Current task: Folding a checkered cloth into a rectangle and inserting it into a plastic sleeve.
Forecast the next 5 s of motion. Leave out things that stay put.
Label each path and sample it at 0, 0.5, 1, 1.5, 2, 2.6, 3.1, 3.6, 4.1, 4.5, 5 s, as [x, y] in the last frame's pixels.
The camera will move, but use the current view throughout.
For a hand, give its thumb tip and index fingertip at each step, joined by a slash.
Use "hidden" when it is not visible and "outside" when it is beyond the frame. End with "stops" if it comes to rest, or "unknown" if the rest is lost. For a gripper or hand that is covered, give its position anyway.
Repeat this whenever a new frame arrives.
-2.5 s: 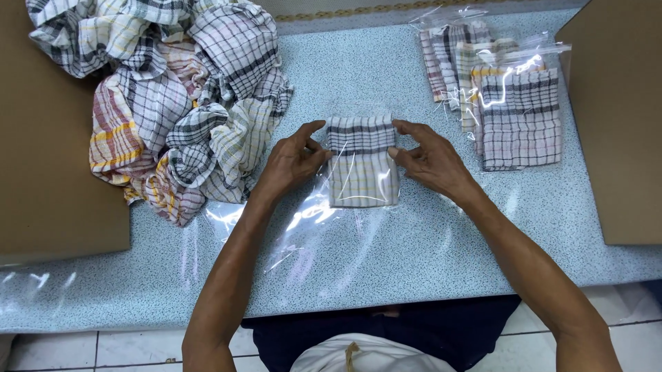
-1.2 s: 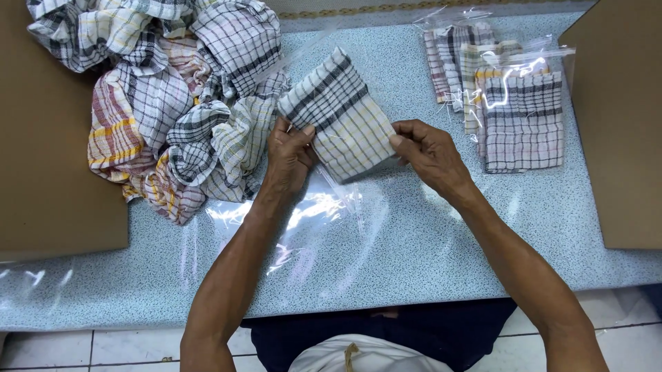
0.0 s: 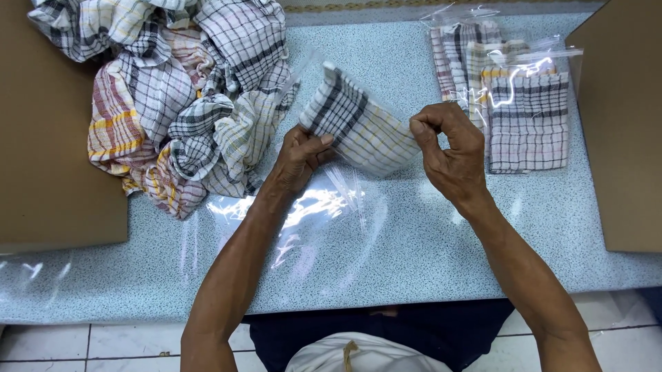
folded checkered cloth in clear plastic sleeve: [357, 124] [364, 125] [354, 155] [365, 183] [376, 175] [354, 140] [365, 157] [370, 159] [502, 141] [540, 137] [540, 137]
left hand: [333, 133]/[333, 115] [337, 126]/[333, 111] [330, 125]/[332, 103] [351, 153]/[364, 129] [342, 161]/[348, 131] [325, 129]/[315, 119] [341, 132]/[334, 129] [344, 135]/[342, 124] [345, 138]/[348, 125] [347, 140]/[350, 127] [341, 132]/[342, 122]
right hand: [419, 116]/[414, 119] [418, 117]/[412, 116] [386, 204]/[390, 205] [388, 149]/[406, 87] [410, 127]/[407, 122] [386, 139]/[409, 106] [391, 144]/[388, 143] [391, 140]/[390, 130] [527, 125]/[528, 114] [567, 126]/[600, 95] [458, 132]/[462, 112]

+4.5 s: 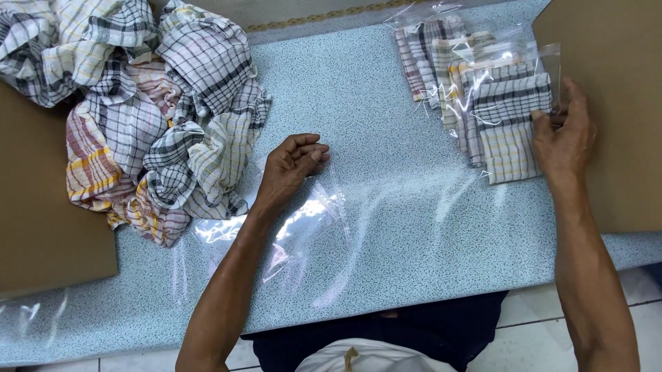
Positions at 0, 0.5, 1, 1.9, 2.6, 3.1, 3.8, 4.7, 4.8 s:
empty clear plastic sleeve: [304, 227] [304, 227] [304, 227] [248, 227] [273, 222] [259, 212] [255, 218] [284, 195] [285, 192]
crumpled pale green and yellow checkered cloth: [220, 157] [220, 157] [220, 157] [220, 157] [220, 157] [220, 157] [204, 148] [170, 151] [160, 153]
left hand: [317, 153]/[320, 139] [310, 146]/[311, 135] [243, 120]/[250, 112] [183, 116]/[200, 104] [279, 163]/[285, 151] [261, 153]/[262, 138] [271, 174]/[280, 165] [227, 180]/[232, 159] [218, 168]/[220, 145]
right hand: [538, 113]/[566, 79] [426, 133]/[427, 113] [313, 179]/[311, 150] [292, 226]/[288, 192] [332, 139]/[314, 127] [298, 154]/[300, 136] [305, 181]/[298, 157] [329, 163]/[321, 154] [333, 160]/[324, 150]

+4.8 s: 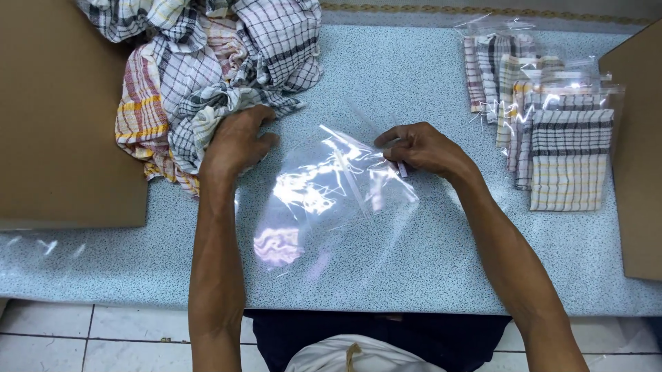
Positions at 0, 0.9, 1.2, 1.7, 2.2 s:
empty clear plastic sleeve: [350, 178] [311, 207] [310, 210] [308, 199] [311, 213]
crumpled pale green and yellow checkered cloth: [219, 114] [237, 115] [241, 113] [235, 117] [261, 119]
left hand: [269, 140]/[274, 118] [299, 145]/[297, 128] [302, 145]/[299, 127] [295, 139]/[295, 117] [318, 160]/[313, 136]
right hand: [387, 155]/[378, 143] [343, 189]/[337, 173] [340, 199]/[334, 157] [341, 178]/[353, 127] [328, 196]/[329, 148]

